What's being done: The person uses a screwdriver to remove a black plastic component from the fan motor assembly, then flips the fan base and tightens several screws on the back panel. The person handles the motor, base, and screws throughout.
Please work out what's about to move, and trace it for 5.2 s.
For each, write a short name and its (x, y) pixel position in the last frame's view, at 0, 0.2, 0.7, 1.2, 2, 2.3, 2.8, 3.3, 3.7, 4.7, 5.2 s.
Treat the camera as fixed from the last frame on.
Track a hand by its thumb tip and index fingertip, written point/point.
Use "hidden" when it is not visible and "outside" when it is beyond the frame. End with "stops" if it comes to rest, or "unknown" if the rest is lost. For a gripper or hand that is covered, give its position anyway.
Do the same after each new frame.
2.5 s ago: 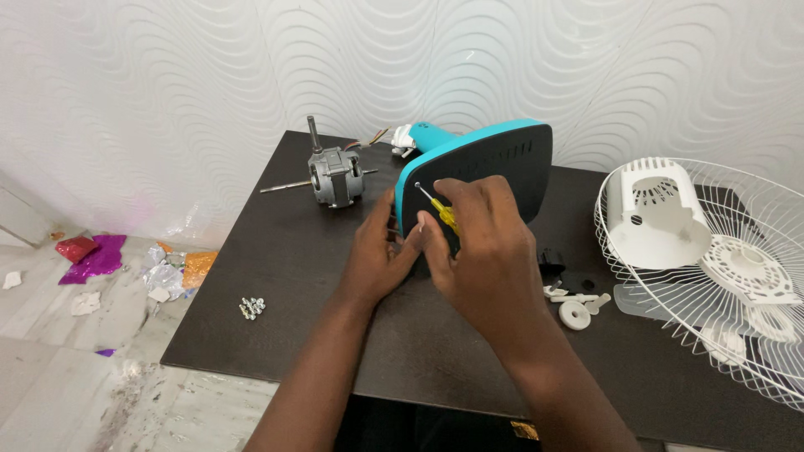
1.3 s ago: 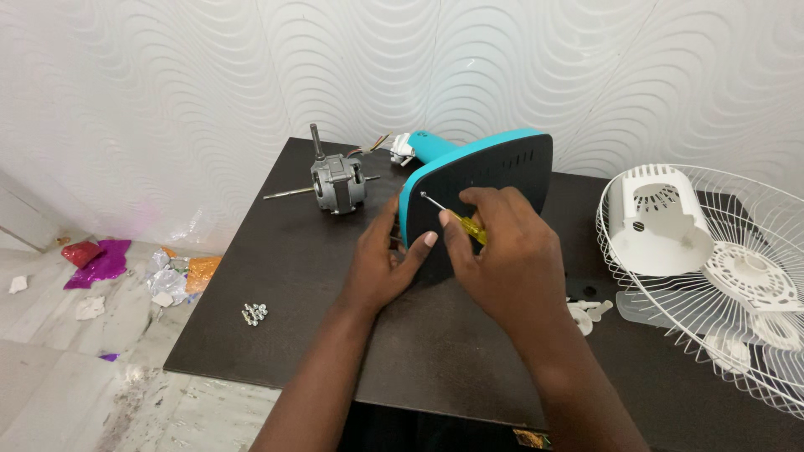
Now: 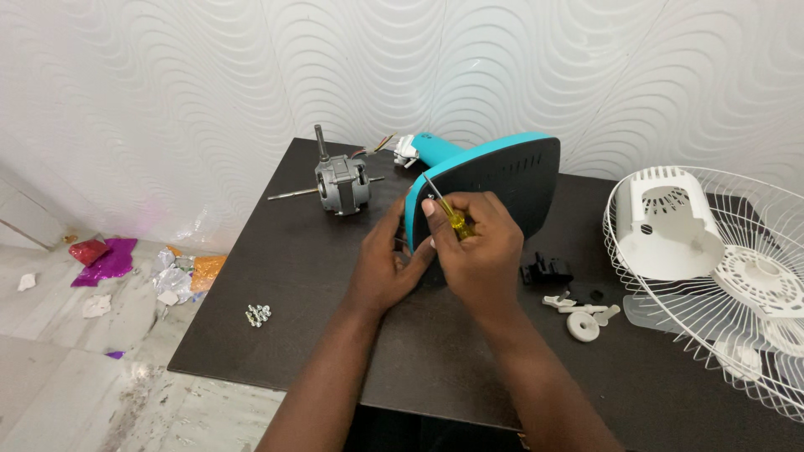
yellow-handled screwdriver: (448, 210) (447, 206) (442, 199) (444, 202) (444, 200) (443, 201) (443, 200) (444, 201) (447, 202) (460, 229) (453, 239)
small silver screw: (431, 197) hidden hidden hidden hidden hidden hidden hidden hidden (435, 222) (428, 234)
left hand: (437, 240)/(414, 186) (438, 240)/(415, 185) (438, 240)/(415, 186) (440, 239)/(417, 184) (439, 240)/(415, 186) (440, 240)/(416, 185) (439, 240)/(415, 185) (440, 239)/(415, 186) (439, 239)/(416, 185) (437, 237)/(409, 186) (426, 238)/(405, 205)
right hand: (428, 204)/(441, 206) (429, 202)/(438, 202) (429, 201)/(438, 196) (423, 200)/(439, 196) (428, 202)/(441, 198) (428, 203)/(439, 197) (432, 202)/(440, 196) (430, 204)/(439, 196) (428, 200)/(440, 198) (436, 225)/(440, 221) (431, 236)/(432, 229)

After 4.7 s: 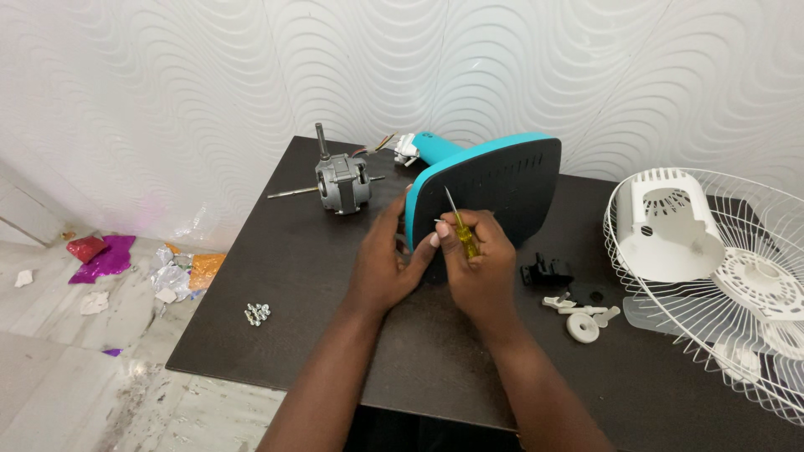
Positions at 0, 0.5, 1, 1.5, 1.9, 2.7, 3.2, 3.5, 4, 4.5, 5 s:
yellow-handled screwdriver: (462, 229) (456, 238) (454, 238) (448, 240) (422, 253) (377, 289) (374, 296) (366, 303) (343, 313) (338, 317) (326, 323)
small silver screw: (437, 221) (430, 232) (431, 231) hidden hidden hidden hidden (302, 298) (302, 298) (300, 301) (287, 306)
left hand: (440, 236)/(412, 185) (428, 237)/(408, 204) (427, 235)/(426, 225) (420, 233)/(418, 227) (354, 263)/(349, 258) (326, 289)/(318, 289) (304, 301)/(293, 301) (306, 316)/(286, 323) (311, 307)/(294, 341) (304, 306)/(291, 344) (290, 313)/(279, 351)
right hand: (438, 224)/(443, 220) (433, 235)/(435, 228) (433, 237)/(430, 236) (428, 240)/(425, 239) (403, 253)/(405, 254) (382, 297)/(373, 281) (377, 302)/(370, 287) (362, 310)/(365, 293) (346, 327)/(350, 313) (340, 335)/(339, 317) (329, 344)/(329, 328)

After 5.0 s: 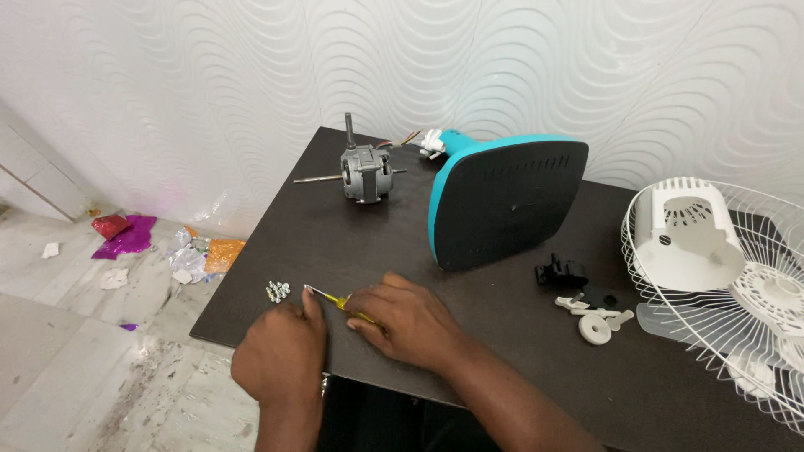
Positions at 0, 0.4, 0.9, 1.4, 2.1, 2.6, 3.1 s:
yellow-handled screwdriver: (347, 306) (340, 309) (338, 308) (339, 306) (422, 299) (463, 301) (463, 301)
small silver screw: (308, 289) (295, 288) (289, 290) hidden hidden hidden hidden
left hand: (310, 296)/(296, 332) (300, 297)/(291, 329) (299, 299)/(293, 333) (299, 298)/(294, 334) (337, 281)/(329, 315) (464, 242)/(409, 203) (427, 216)/(408, 190)
right hand: (347, 327)/(348, 312) (345, 331)/(343, 314) (345, 333)/(340, 314) (344, 330)/(341, 312) (422, 316)/(423, 303) (484, 295)/(488, 285) (542, 219)/(568, 199)

